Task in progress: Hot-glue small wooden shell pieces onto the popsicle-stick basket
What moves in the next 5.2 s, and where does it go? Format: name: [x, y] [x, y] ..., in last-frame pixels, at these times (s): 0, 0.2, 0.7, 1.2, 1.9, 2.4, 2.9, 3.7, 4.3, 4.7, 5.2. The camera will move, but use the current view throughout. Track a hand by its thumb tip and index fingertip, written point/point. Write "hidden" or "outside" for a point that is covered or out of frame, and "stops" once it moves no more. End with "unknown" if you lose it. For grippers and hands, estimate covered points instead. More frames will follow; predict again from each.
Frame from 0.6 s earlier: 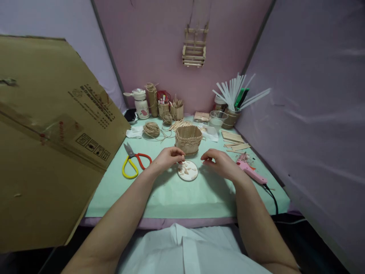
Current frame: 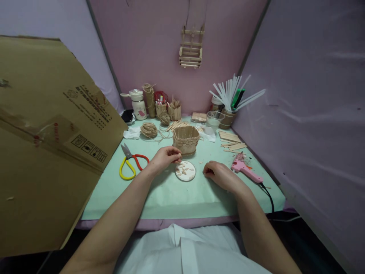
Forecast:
small wooden shell piece: [181, 155] [182, 155] [183, 153] [184, 153] [177, 149] [177, 149] [176, 148] stops
small wooden shell piece: [201, 163] [201, 162] [186, 153] [187, 153] [188, 164] hidden hidden hidden hidden hidden hidden
left hand: [184, 156]/[181, 154] [185, 153]/[182, 151] [186, 153]/[182, 148] [188, 153]/[182, 149] [181, 149]/[177, 147] stops
right hand: [209, 173]/[206, 176] [202, 161]/[202, 162] [187, 152]/[187, 152] [186, 152]/[186, 153] [192, 165]/[188, 166] [190, 167]/[186, 169] [193, 169]/[188, 171] [196, 161]/[192, 162] [214, 158]/[212, 156] [214, 157]/[211, 157] [202, 159]/[198, 160]

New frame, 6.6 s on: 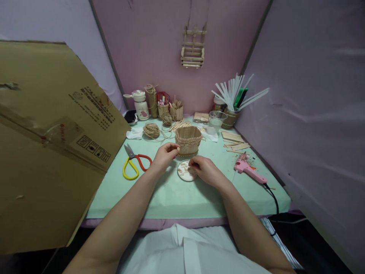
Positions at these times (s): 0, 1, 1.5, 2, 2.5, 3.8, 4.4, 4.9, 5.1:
small wooden shell piece: [179, 148] [183, 154] [180, 159] [181, 157] [182, 155] [187, 153] stops
small wooden shell piece: hidden hidden hidden hidden [187, 164] [190, 155] stops
left hand: [181, 150]/[180, 148] [185, 156]/[184, 153] [181, 159]/[183, 160] [183, 163]/[184, 165] [184, 155]/[182, 154] [189, 155]/[186, 151] [191, 158]/[187, 151] stops
right hand: [193, 166]/[189, 167] [197, 153]/[196, 154] [197, 155]/[195, 157] [203, 160]/[199, 161] [189, 163]/[188, 166] [191, 155]/[190, 154] stops

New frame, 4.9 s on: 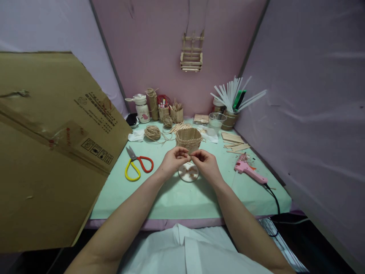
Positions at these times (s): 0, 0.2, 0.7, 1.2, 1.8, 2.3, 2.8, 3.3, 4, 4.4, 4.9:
small wooden shell piece: [191, 157] [191, 158] [191, 164] [192, 161] [193, 155] [193, 154] [193, 154] [195, 155] [193, 156] [195, 158] [204, 174]
left hand: [192, 159]/[188, 152] [193, 158]/[188, 150] [191, 164]/[194, 156] [190, 162]/[190, 163] [194, 155]/[191, 158] [194, 155]/[191, 158] [194, 156]/[191, 158] [195, 156]/[193, 159] [195, 156]/[194, 159] [193, 156]/[192, 159] [194, 157]/[191, 158]
right hand: [191, 157]/[191, 157] [192, 156]/[191, 156] [191, 161]/[190, 162] [193, 159]/[191, 161] [192, 154]/[193, 156] [193, 153]/[193, 156] [193, 154]/[193, 156] [194, 155]/[194, 157] [194, 155]/[194, 157] [196, 156]/[196, 158] [208, 168]/[209, 172]

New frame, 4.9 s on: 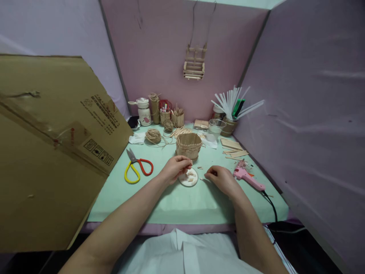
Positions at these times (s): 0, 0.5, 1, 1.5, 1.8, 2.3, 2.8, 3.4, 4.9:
pink hot glue gun: [248, 177] [244, 172] [235, 163] [219, 170] [219, 170] [219, 170] [219, 170] [232, 171] [244, 183]
small wooden shell piece: [204, 179] [201, 179] [201, 179] [201, 179] [201, 179] [201, 179] [201, 179] [201, 179] [192, 160]
right hand: [208, 173]/[208, 177] [241, 177]/[246, 174] [234, 168]/[225, 170] [221, 174]/[212, 178] [221, 174]/[213, 179] [221, 174]/[213, 180] [221, 174]/[213, 180] [232, 175]/[230, 173] [192, 159]/[192, 160]

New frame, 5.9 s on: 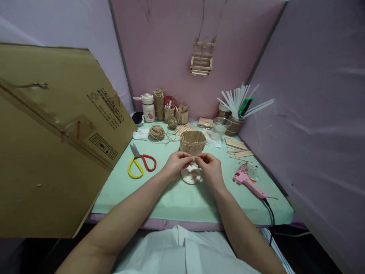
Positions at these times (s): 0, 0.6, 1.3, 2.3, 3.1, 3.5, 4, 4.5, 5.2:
small wooden shell piece: [193, 158] [193, 158] [195, 158] [194, 159] [189, 155] [182, 157] [162, 136] [165, 137] [175, 146]
small wooden shell piece: [195, 158] [195, 159] [196, 159] [196, 160] [190, 156] [184, 157] [164, 136] [166, 137] [175, 147]
left hand: [196, 158]/[193, 159] [196, 159]/[193, 159] [197, 157]/[194, 159] [195, 161]/[194, 163] [191, 158]/[188, 160] [189, 163]/[181, 164] [164, 136]/[162, 138] [166, 137]/[165, 138] [178, 147]/[176, 149]
right hand: [195, 157]/[196, 158] [195, 158]/[196, 158] [197, 157]/[197, 159] [196, 158]/[196, 160] [202, 155]/[200, 158] [199, 157]/[196, 157] [206, 165]/[201, 167] [224, 161]/[227, 153] [188, 144]/[187, 143]

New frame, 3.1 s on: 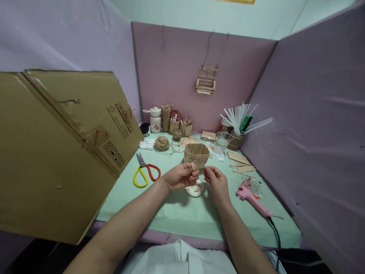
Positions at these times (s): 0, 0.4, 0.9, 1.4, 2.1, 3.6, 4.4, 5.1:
small wooden shell piece: [194, 166] [188, 167] [170, 147] [171, 148] [180, 157] [194, 150] hidden hidden
small wooden shell piece: [196, 167] [190, 168] [171, 148] [173, 148] [181, 158] [195, 151] hidden hidden
left hand: [196, 169]/[193, 172] [195, 174]/[186, 174] [171, 147]/[170, 149] [173, 148]/[171, 149] [183, 158]/[181, 160] [198, 149]/[195, 154] [192, 149]/[193, 150] [195, 142]/[193, 143]
right hand: [206, 167]/[204, 171] [204, 169]/[200, 169] [210, 178]/[205, 179] [227, 175]/[230, 166] [192, 156]/[191, 154] [202, 143]/[203, 148] [202, 143]/[198, 141] [203, 142]/[199, 141]

